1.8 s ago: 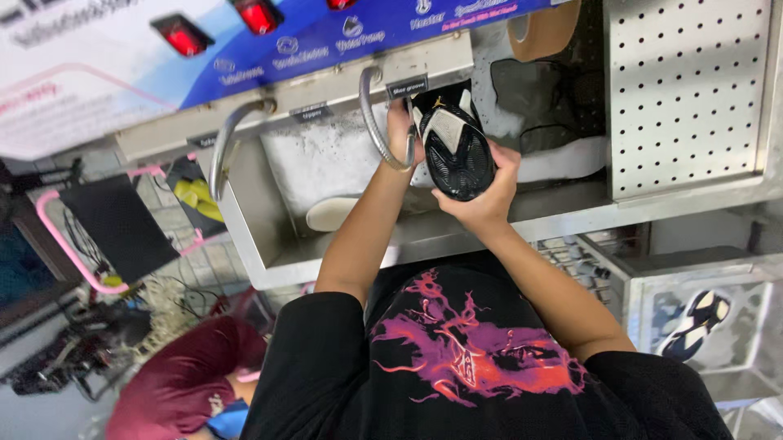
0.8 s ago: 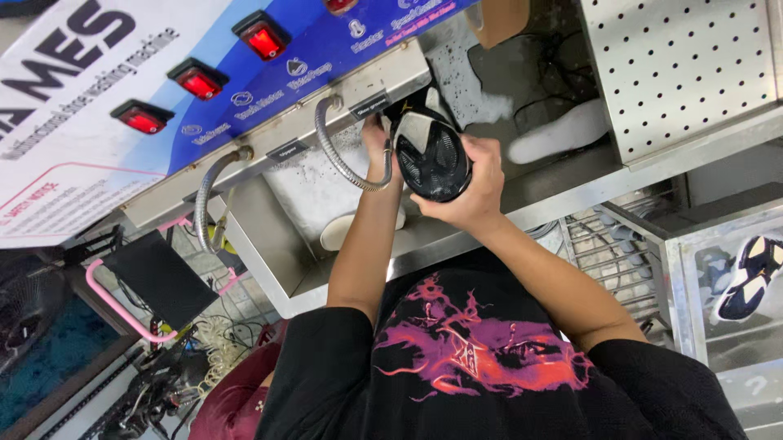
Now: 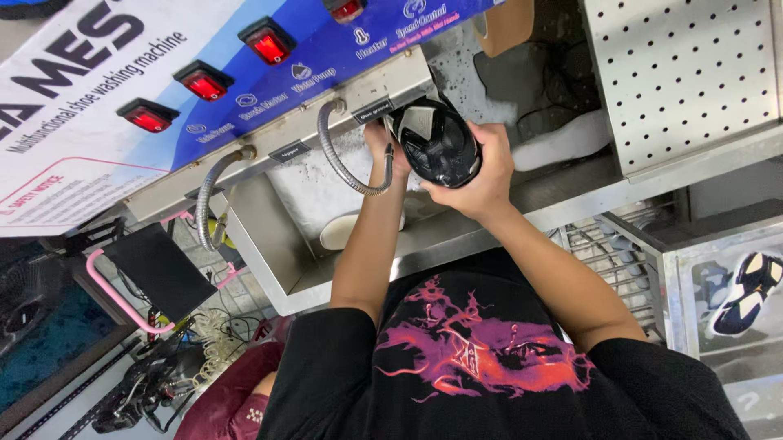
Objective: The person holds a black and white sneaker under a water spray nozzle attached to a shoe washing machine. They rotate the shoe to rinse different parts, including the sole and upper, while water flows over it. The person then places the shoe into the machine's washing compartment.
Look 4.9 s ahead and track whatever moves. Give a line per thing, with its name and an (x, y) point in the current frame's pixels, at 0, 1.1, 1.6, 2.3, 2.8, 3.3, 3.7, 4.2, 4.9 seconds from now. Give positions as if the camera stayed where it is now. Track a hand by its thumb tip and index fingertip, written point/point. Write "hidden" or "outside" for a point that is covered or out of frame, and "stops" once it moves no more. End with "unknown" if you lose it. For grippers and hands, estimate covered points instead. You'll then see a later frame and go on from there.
flexible metal spray hose: (336, 164) (336, 164) (336, 164) (336, 164) (336, 164) (332, 169) (328, 174) (323, 179) (323, 179)
left hand: (371, 97)/(396, 87) (380, 99)/(403, 86) (373, 94)/(392, 85) (375, 109)/(398, 99) (369, 105)/(388, 96) (379, 185)/(376, 178) (361, 187)/(359, 169) (351, 94)/(377, 80) (353, 97)/(384, 83)
right hand: (426, 179)/(468, 125) (432, 180)/(477, 132) (419, 176)/(460, 122) (427, 194)/(467, 141) (422, 192)/(459, 135) (416, 183)/(456, 134) (418, 182)/(457, 135) (420, 177)/(462, 125) (421, 186)/(462, 135)

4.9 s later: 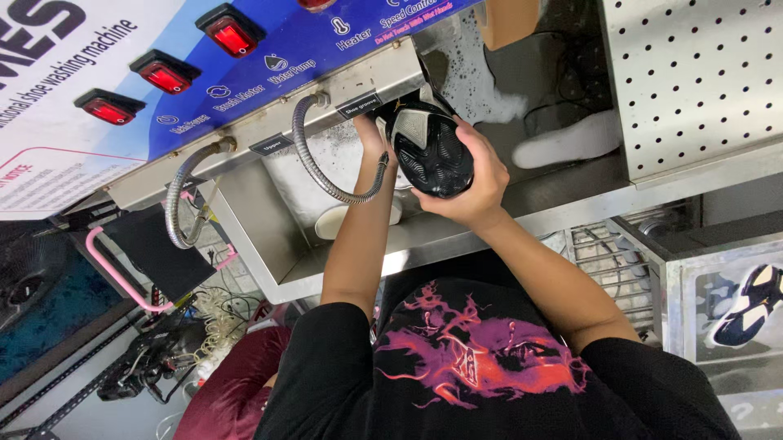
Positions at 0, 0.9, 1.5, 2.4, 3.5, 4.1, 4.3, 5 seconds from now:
black and white sneaker: (423, 134) (417, 132) (414, 133) (431, 120) (438, 119) (430, 124) (433, 117) (434, 137)
left hand: (354, 84)/(386, 71) (365, 167)/(352, 174) (350, 82)/(373, 72) (354, 86)/(382, 71) (362, 86)/(397, 70) (356, 95)/(378, 78) (350, 98)/(376, 77) (363, 94)/(388, 80)
right hand: (417, 182)/(460, 132) (413, 177)/(457, 127) (409, 178)/(452, 130) (424, 162)/(464, 101) (432, 167)/(477, 103) (427, 169)/(466, 105) (420, 160)/(464, 96) (430, 187)/(476, 124)

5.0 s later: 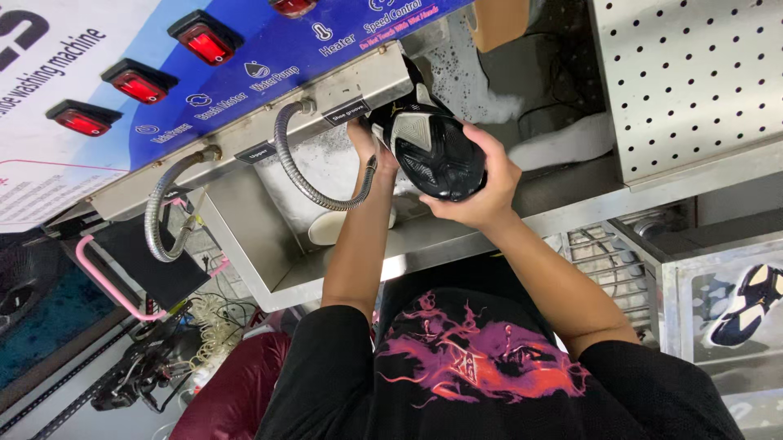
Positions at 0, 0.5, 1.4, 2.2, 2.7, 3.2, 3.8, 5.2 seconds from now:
black and white sneaker: (427, 139) (433, 155) (437, 144) (445, 173) (446, 165) (426, 159) (400, 167) (384, 169)
left hand: (355, 97)/(380, 82) (361, 111)/(385, 97) (353, 97)/(390, 82) (372, 138)/(396, 125) (373, 123)/(396, 109) (339, 115)/(367, 97) (340, 110)/(364, 96) (356, 179)/(342, 152)
right hand: (423, 191)/(468, 127) (449, 222)/(485, 159) (434, 198)/(476, 129) (485, 240)/(505, 178) (478, 230)/(506, 170) (450, 224)/(473, 164) (404, 229)/(432, 171) (403, 115)/(399, 90)

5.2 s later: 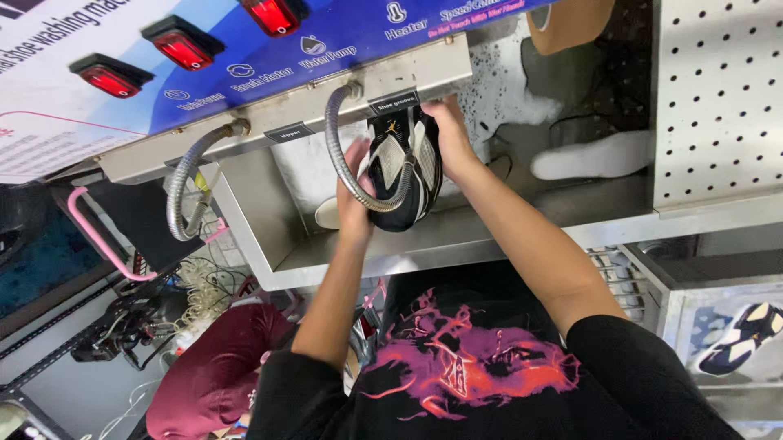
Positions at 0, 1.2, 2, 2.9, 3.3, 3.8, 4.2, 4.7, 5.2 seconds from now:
black and white sneaker: (401, 159) (379, 165) (379, 162) (376, 160) (378, 159) (411, 170) (441, 167) (444, 153) (472, 155)
left hand: (373, 166)/(360, 135) (391, 226)/(363, 186) (393, 225)/(360, 185) (389, 214)/(357, 176) (398, 212)/(363, 177) (398, 243)/(378, 213) (406, 245)/(388, 203) (403, 220)/(378, 182) (411, 210)/(403, 171)
right hand: (429, 105)/(427, 78) (444, 64)/(411, 62) (442, 59)/(405, 63) (440, 53)/(406, 55) (441, 59)/(409, 64) (470, 83)/(430, 83) (517, 90)/(471, 85) (538, 76)/(491, 72) (562, 121)/(527, 93)

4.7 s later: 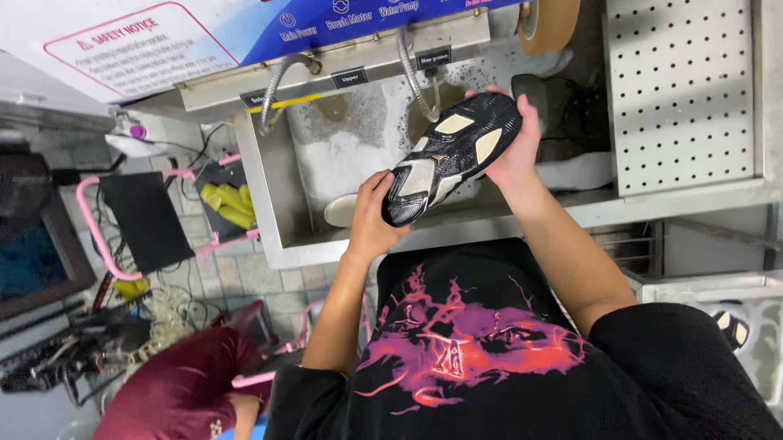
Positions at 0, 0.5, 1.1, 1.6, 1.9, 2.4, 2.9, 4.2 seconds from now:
black and white sneaker: (450, 154) (471, 161) (437, 114) (435, 130) (446, 134) (449, 141) (440, 138) (441, 138)
left hand: (407, 219)/(391, 175) (414, 213)/(413, 170) (392, 147)/(377, 104) (388, 154)/(379, 122) (400, 155)/(384, 125) (396, 165)/(382, 130) (399, 142)/(378, 122) (376, 141)/(363, 130)
right hand: (526, 95)/(490, 90) (544, 135)/(516, 114) (499, 75)/(474, 73) (495, 100)/(479, 95) (512, 115)/(490, 106) (519, 129)/(500, 113) (508, 111)/(493, 100) (502, 89)/(476, 91)

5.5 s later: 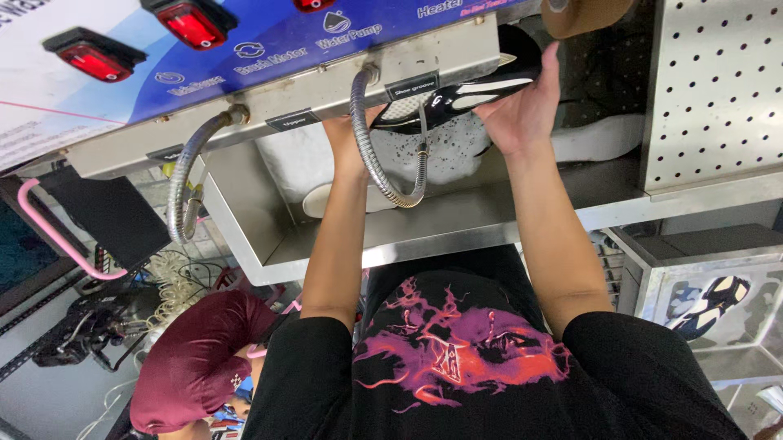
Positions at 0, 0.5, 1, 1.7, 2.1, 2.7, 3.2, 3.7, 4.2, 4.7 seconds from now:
black and white sneaker: (453, 98) (441, 100) (441, 106) (443, 100) (443, 99) (445, 106) (435, 103) (440, 109) (436, 108) (450, 118)
left hand: (383, 103)/(339, 71) (375, 110)/(360, 98) (360, 108)/(342, 90) (364, 102)/(356, 117) (360, 107)/(360, 124) (403, 141)/(358, 92) (370, 105)/(357, 89) (377, 105)/(354, 82) (368, 104)/(341, 82) (400, 184)/(374, 127)
right hand: (554, 45)/(494, 30) (548, 47)/(485, 32) (548, 38)/(482, 36) (544, 43)/(486, 37) (540, 43)/(485, 38) (547, 62)/(510, 40) (538, 31)/(478, 19) (548, 35)/(496, 28) (535, 38)/(484, 25) (553, 72)/(497, 57)

